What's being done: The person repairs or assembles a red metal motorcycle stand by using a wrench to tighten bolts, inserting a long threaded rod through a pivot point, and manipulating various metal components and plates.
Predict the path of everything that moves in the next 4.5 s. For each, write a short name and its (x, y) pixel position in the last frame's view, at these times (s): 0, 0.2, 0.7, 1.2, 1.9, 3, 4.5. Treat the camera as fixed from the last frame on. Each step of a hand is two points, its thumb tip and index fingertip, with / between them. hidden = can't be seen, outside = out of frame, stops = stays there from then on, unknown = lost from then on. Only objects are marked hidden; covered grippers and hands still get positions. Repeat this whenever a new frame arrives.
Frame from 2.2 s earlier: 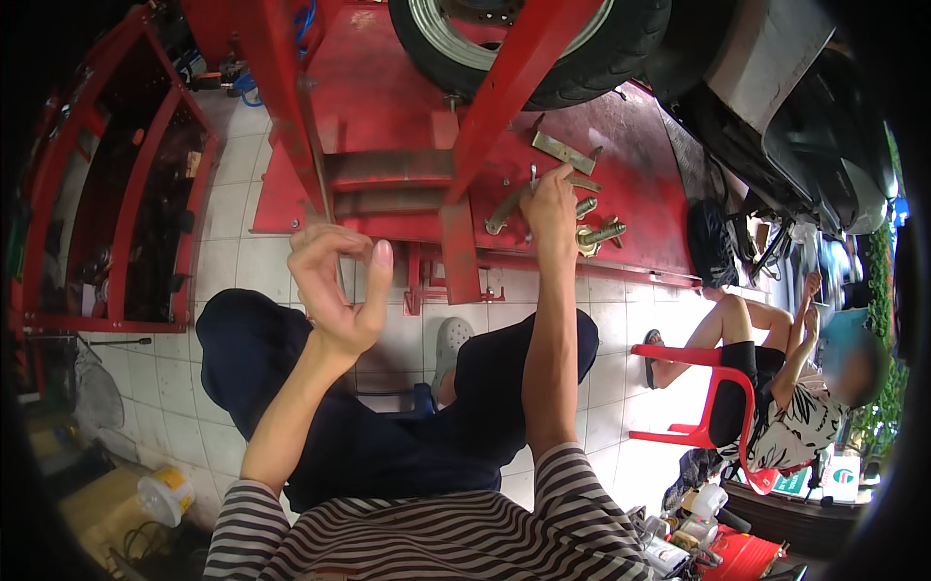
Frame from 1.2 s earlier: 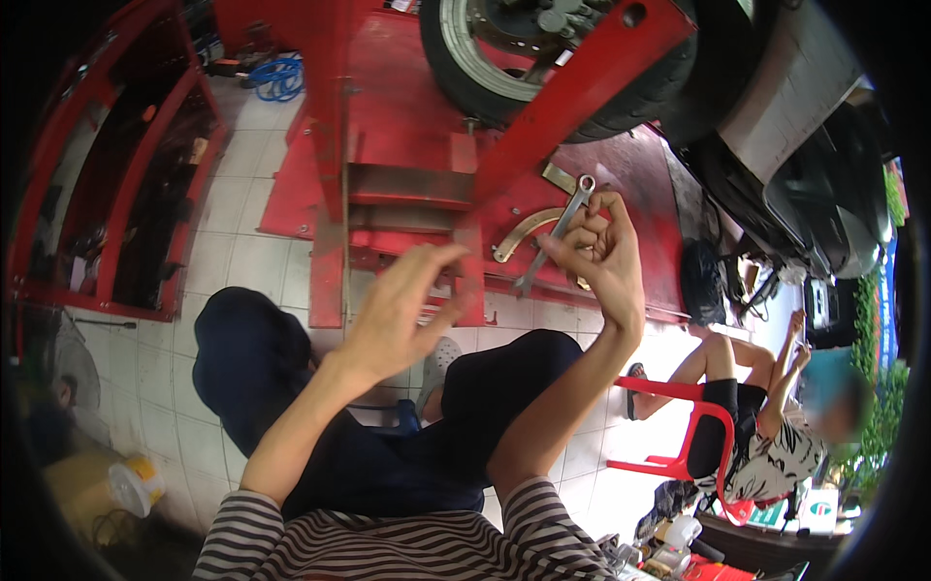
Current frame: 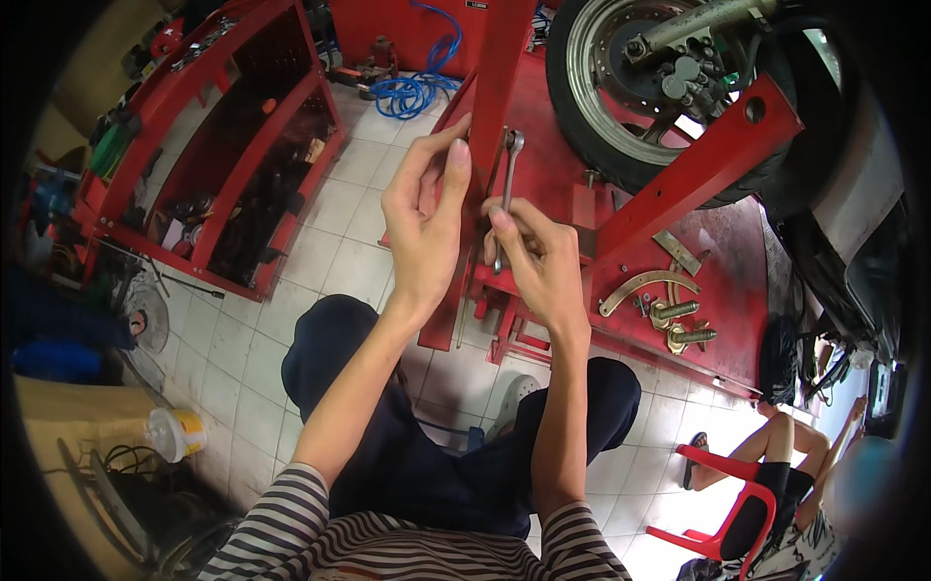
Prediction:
silver combination wrench: (506, 199) (511, 206) (512, 199) (520, 221) (559, 88) (513, 156) (522, 137)
right hand: (496, 212)/(486, 214) (503, 217)/(495, 216) (509, 229)/(507, 223) (474, 268)/(509, 210) (567, 50)/(560, 54) (521, 181)/(519, 165) (520, 80)/(577, 35)

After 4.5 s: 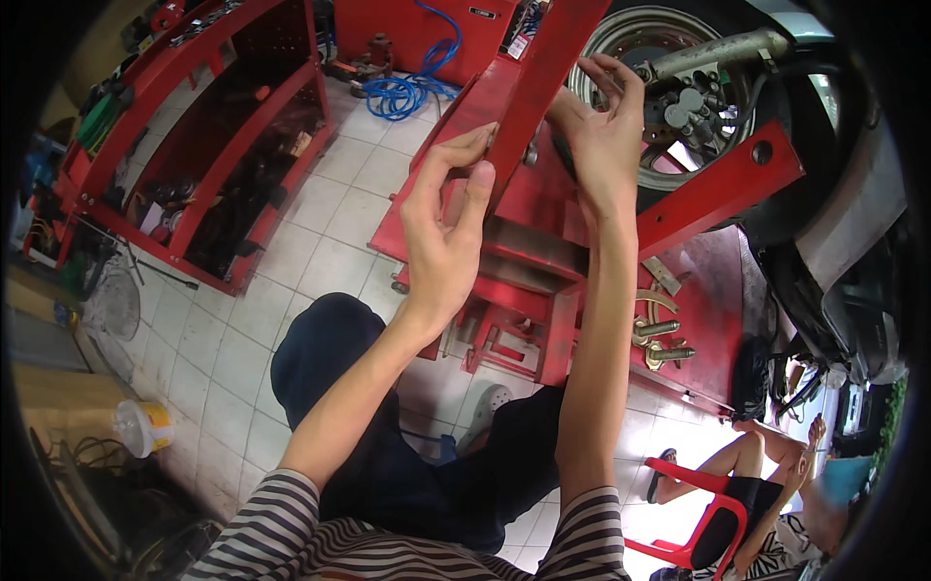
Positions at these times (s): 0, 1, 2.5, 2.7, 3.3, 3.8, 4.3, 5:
silver combination wrench: (534, 150) (533, 227) (569, 199) (583, 204) (579, 197) (570, 199) (579, 198) (579, 193)
right hand: (542, 93)/(600, 55) (517, 249)/(506, 220) (542, 164)/(551, 154) (552, 159)/(557, 152) (535, 163)/(546, 154) (535, 157)/(544, 162) (531, 160)/(543, 151) (530, 163)/(544, 149)

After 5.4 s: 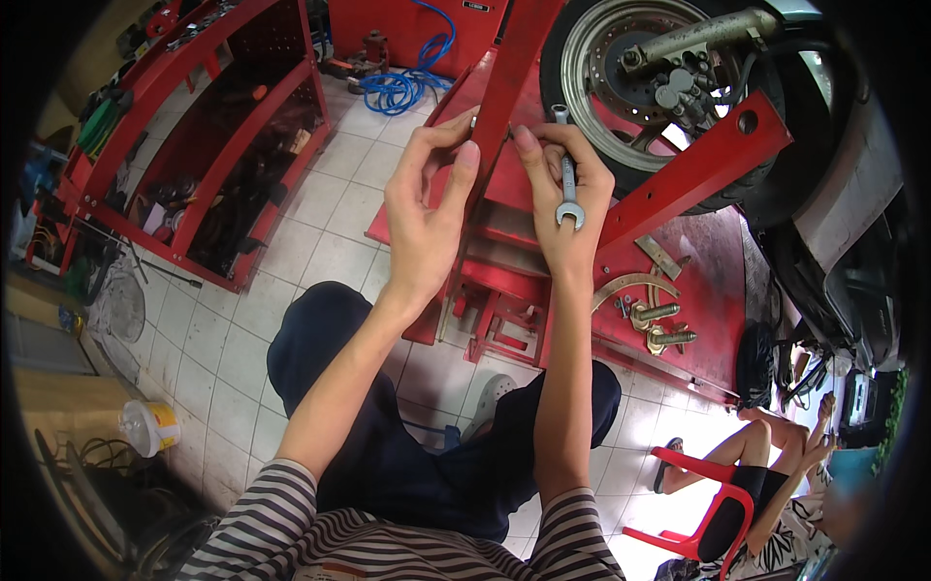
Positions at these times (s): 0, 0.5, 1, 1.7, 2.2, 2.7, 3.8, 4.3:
silver combination wrench: (567, 171) (568, 177) (579, 173) (572, 330) (625, 305) (620, 301) stops
right hand: (515, 142)/(529, 141) (514, 146)/(533, 129) (528, 142)/(540, 133) (532, 362)/(525, 338) (608, 309)/(609, 292) (623, 312)/(611, 297) (519, 153)/(533, 129) (522, 153)/(532, 130)

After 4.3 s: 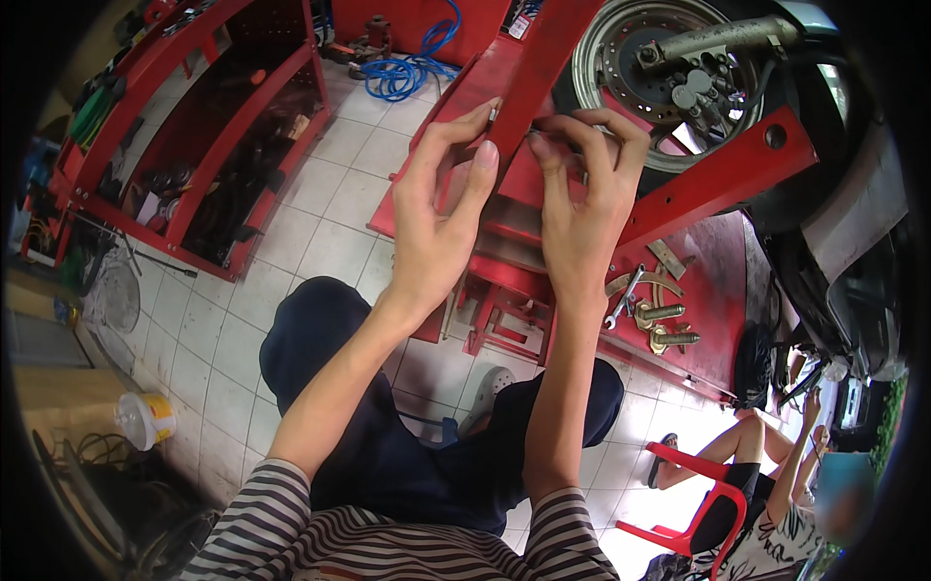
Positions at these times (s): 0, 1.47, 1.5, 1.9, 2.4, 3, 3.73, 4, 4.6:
curved brass-coloured metal plate: (454, 290) (454, 290) (454, 290) (454, 290) (454, 290) (454, 290) (454, 290) (477, 245) (500, 250)
small round metal spacer nut: (532, 132) (536, 131) (536, 131) (558, 135) (599, 258) hidden hidden hidden hidden
left hand: (495, 150)/(493, 120) (496, 150)/(492, 122) (496, 150)/(492, 122) (495, 150)/(492, 125) (491, 147)/(484, 123) (490, 143)/(483, 117) (480, 127)/(487, 117) (486, 115)/(486, 105) (480, 115)/(483, 106)
right hand: (541, 148)/(554, 125) (542, 145)/(556, 128) (542, 146)/(556, 128) (560, 149)/(573, 132) (595, 264)/(597, 241) (640, 296)/(646, 285) (530, 178)/(557, 164) (509, 170)/(515, 175) (514, 177)/(517, 180)

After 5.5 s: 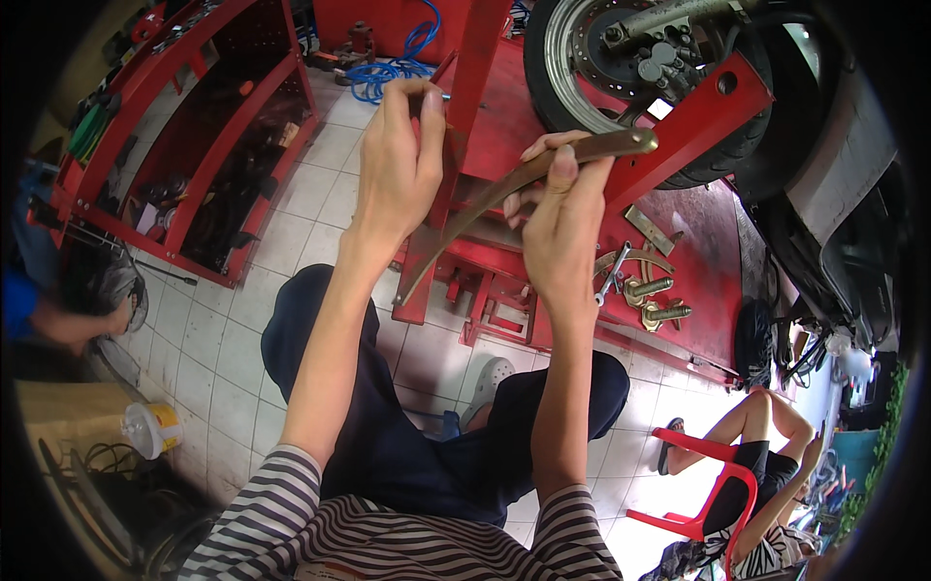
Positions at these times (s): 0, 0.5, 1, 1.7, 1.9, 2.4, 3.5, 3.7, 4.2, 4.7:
curved brass-coloured metal plate: (498, 189) (540, 230) (584, 270) (579, 215) (619, 275) (601, 346) (641, 263) (645, 263) (640, 271) (641, 274)
small silver bolt: (442, 97) (407, 116) (517, 287) (499, 223) (497, 299) (556, 381) hidden hidden hidden hidden
left hand: (434, 99)/(433, 99) (378, 104)/(406, 138) (520, 242)/(518, 289) (483, 182)/(489, 223) (499, 248)/(493, 300) (544, 376)/(539, 363) (583, 281)/(601, 271) (581, 274)/(604, 261) (571, 261)/(579, 242) (511, 203)/(482, 180)
right hand: (566, 145)/(546, 145) (620, 183)/(571, 171) (698, 222)/(646, 197) (713, 214)/(651, 183) (724, 249)/(656, 229) (648, 346)/(616, 317) (653, 240)/(676, 230) (660, 240)/(673, 236) (659, 242)/(671, 239) (652, 275)/(665, 277)

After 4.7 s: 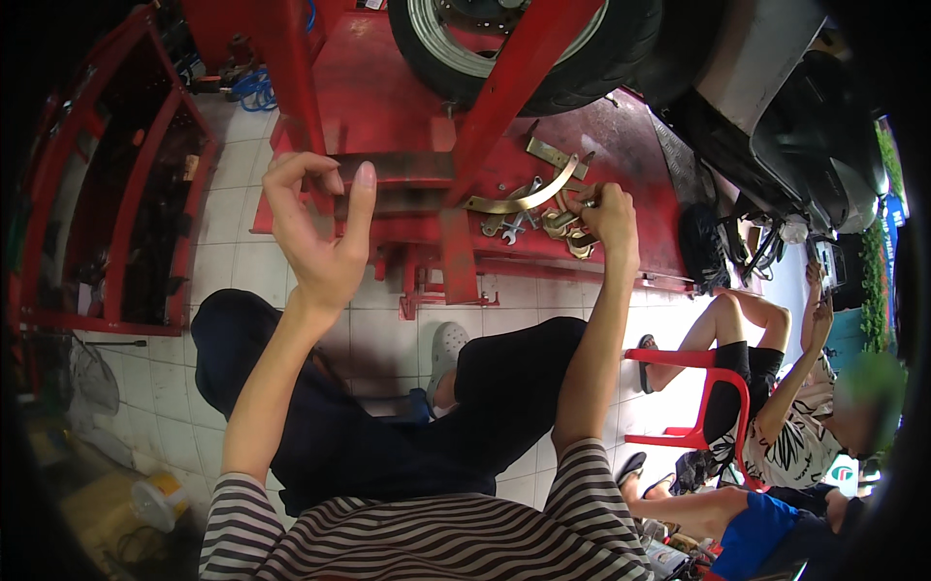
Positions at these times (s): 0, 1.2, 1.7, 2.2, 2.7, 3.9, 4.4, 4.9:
large threaded rod with brass knob: (564, 219) (457, 170) (538, 186) (650, 105) (626, 84) (641, 74) (651, 80) (638, 67)
left hand: (369, 172)/(330, 160) (427, 224)/(395, 172) (441, 240)/(386, 170) (524, 112)/(503, 67) (500, 146)/(498, 100) (489, 151)/(482, 98) (495, 155)/(483, 100) (495, 147)/(488, 94)
right hand: (567, 203)/(582, 202) (445, 196)/(461, 195) (501, 174)/(532, 158) (691, 100)/(677, 88) (663, 64)/(674, 50) (700, 82)/(681, 41) (728, 100)/(665, 54) (748, 61)/(685, 38)

